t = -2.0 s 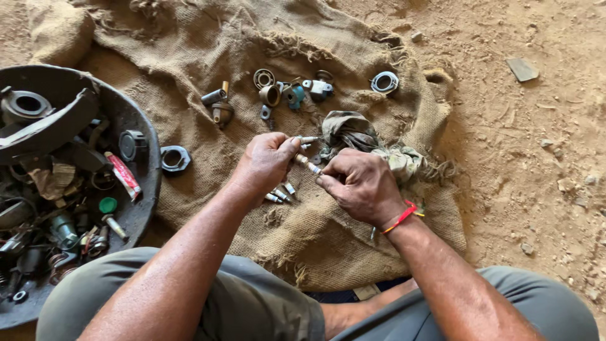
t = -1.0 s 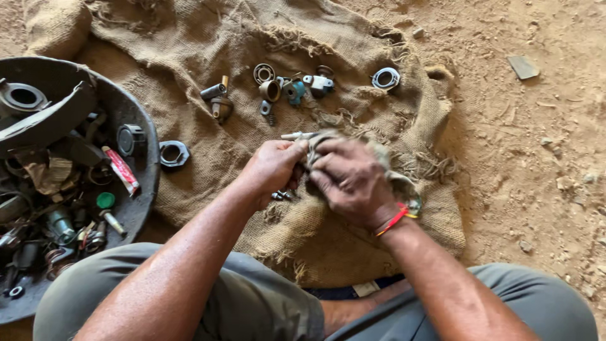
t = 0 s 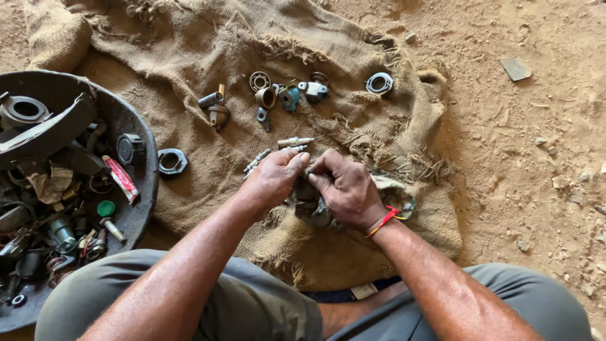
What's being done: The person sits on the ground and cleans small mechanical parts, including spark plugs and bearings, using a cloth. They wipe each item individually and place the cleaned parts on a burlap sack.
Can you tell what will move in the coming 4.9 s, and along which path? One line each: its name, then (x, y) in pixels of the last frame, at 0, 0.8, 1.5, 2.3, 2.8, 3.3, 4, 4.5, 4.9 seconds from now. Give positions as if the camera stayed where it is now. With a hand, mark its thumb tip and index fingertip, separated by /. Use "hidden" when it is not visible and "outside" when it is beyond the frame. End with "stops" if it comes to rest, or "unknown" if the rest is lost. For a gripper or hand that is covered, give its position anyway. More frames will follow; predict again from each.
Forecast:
white spark plug: (303, 171) (302, 164) (302, 157) (311, 153) (312, 151) (283, 119) (281, 141) (287, 151) (305, 163)
camouflage cloth rag: (350, 194) (333, 198) (339, 193) (336, 194) (345, 187) (436, 174) (392, 202) (399, 192) (408, 200)
left hand: (305, 156)/(307, 172) (303, 145)/(308, 160) (301, 140)/(307, 156) (306, 152)/(307, 146) (302, 149)/(300, 136) (263, 116)/(265, 113) (265, 120)/(275, 131) (288, 140)/(291, 130) (305, 148)/(297, 158)
right hand: (313, 176)/(318, 174) (314, 162)/(322, 161) (310, 160)/(313, 155) (317, 152)/(320, 153) (356, 155)/(362, 156) (481, 111)/(491, 97) (388, 176)/(392, 168) (367, 172)/(364, 164) (360, 148)/(352, 144)

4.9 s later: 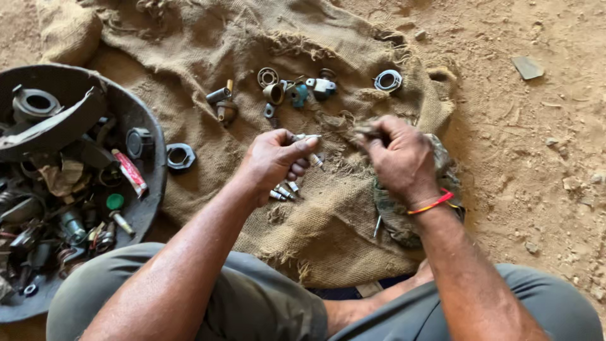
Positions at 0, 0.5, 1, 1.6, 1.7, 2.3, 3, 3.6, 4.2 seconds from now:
camouflage cloth rag: (415, 191) (408, 175) (403, 176) stops
left hand: (311, 140)/(303, 149) (310, 143)/(313, 144) (313, 139)/(311, 147) (313, 144)/(311, 142) (314, 144)/(312, 144) (303, 133)/(306, 155) (307, 132)/(308, 148) (308, 126)/(303, 159) (306, 131)/(300, 157)
right hand: (366, 139)/(359, 136) (313, 162)/(326, 163) (304, 162)/(323, 167) (317, 154)/(319, 146) (317, 154)/(318, 148) (312, 159)/(310, 156) (313, 156)/(316, 153) (319, 150)/(325, 149) (315, 148)/(321, 146)

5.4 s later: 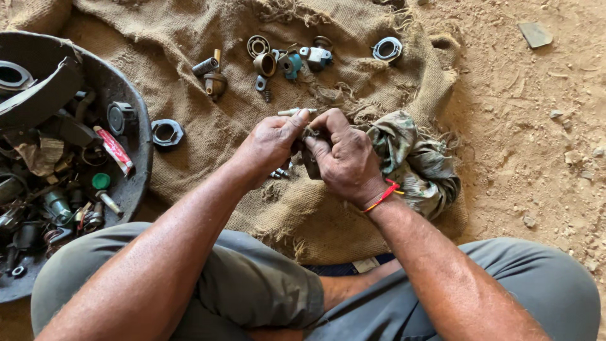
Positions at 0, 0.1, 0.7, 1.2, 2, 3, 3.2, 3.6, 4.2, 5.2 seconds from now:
white spark plug: hidden hidden hidden (307, 125) (312, 125) (293, 122) (304, 130) (317, 149) (329, 151) (327, 146)
left hand: (304, 112)/(307, 144) (307, 111)/(309, 137) (333, 147)/(324, 143) (300, 108)/(303, 122) (303, 108)/(303, 117) (287, 98)/(296, 109) (308, 130)/(315, 119) (326, 154)/(326, 156) (335, 158)/(334, 158) (334, 143)/(332, 166)
right hand: (310, 135)/(315, 129) (315, 131)/(319, 129) (329, 138)/(327, 138) (324, 130)/(321, 123) (353, 124)/(358, 113) (326, 162)/(329, 149) (349, 121)/(346, 120) (328, 141)/(320, 132) (350, 122)/(356, 129) (338, 126)/(341, 125)

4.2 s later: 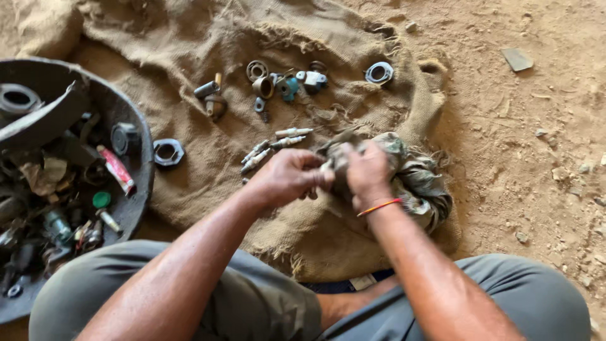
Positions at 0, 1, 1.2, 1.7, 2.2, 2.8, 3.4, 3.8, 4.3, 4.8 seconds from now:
white spark plug: (327, 170) (325, 165) (327, 172) hidden hidden (322, 174) (308, 163) (317, 165) (335, 172) (308, 146)
left hand: (333, 177)/(331, 176) (332, 162)/(330, 184) (331, 170)/(335, 178) (305, 168)/(314, 127) (311, 170)/(313, 123) (326, 177)/(315, 178) (311, 168)/(306, 162) (322, 169)/(317, 161) (337, 175)/(335, 168) (308, 141)/(309, 139)
right hand: (347, 142)/(352, 148) (335, 146)/(338, 145) (349, 146)/(351, 141) (321, 161)/(315, 156) (329, 157)/(330, 156) (347, 141)/(346, 137) (318, 165)/(313, 162) (326, 157)/(319, 160) (357, 148)/(353, 147) (320, 144)/(316, 140)

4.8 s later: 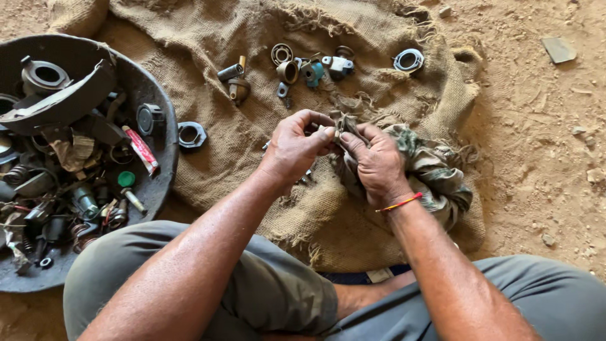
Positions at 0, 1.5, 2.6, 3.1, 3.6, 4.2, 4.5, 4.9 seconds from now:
white spark plug: (329, 134) (336, 143) (320, 135) (301, 161) (318, 147) (353, 137) (337, 158) (329, 144)
camouflage cloth rag: (415, 172) (418, 175) (409, 175) (392, 180) (408, 182) (446, 201) (420, 211) (404, 187)
left hand: (330, 128)/(332, 126) (343, 139)/(338, 145) (325, 137)/(330, 140) (299, 158)/(303, 147) (308, 138)/(312, 141) (347, 124)/(350, 137) (329, 148)/(335, 147) (322, 131)/(327, 143)
right hand: (343, 132)/(338, 128) (347, 133)/(347, 138) (342, 141)/(343, 138) (331, 156)/(331, 148) (348, 149)/(346, 142) (380, 158)/(385, 164) (377, 177)/(376, 161) (385, 152)/(384, 140)

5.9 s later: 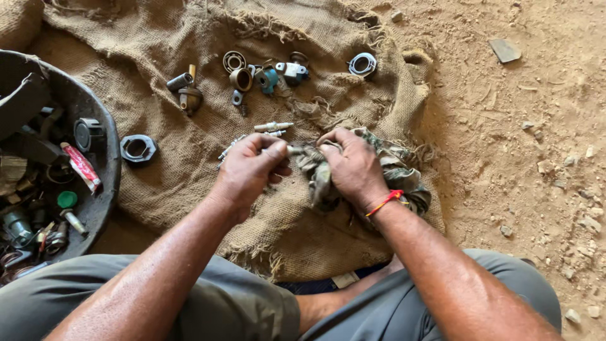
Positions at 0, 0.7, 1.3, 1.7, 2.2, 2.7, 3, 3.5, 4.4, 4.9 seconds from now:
white spark plug: (288, 151) (290, 152) (299, 152) (290, 146) (282, 142) (283, 144) (297, 154) (292, 139) (297, 147) (300, 152)
camouflage cloth rag: (371, 172) (365, 167) (373, 172) (385, 170) (382, 170) (378, 168) (377, 169) (376, 166) (369, 163) (377, 160)
left hand: (284, 145)/(287, 148) (297, 153)/(295, 144) (298, 149)/(296, 161) (297, 150)/(293, 143) (292, 144)/(289, 141) (294, 146)/(290, 144) (296, 150)/(295, 148) (291, 141)/(287, 136) (288, 134)/(292, 149) (297, 147)/(300, 156)
right hand: (325, 144)/(323, 146) (302, 164)/(300, 148) (310, 159)/(304, 139) (313, 162)/(309, 138) (312, 169)/(305, 139) (309, 169)/(303, 142) (305, 160)/(304, 148) (327, 144)/(331, 138) (299, 137)/(301, 138) (330, 137)/(333, 129)

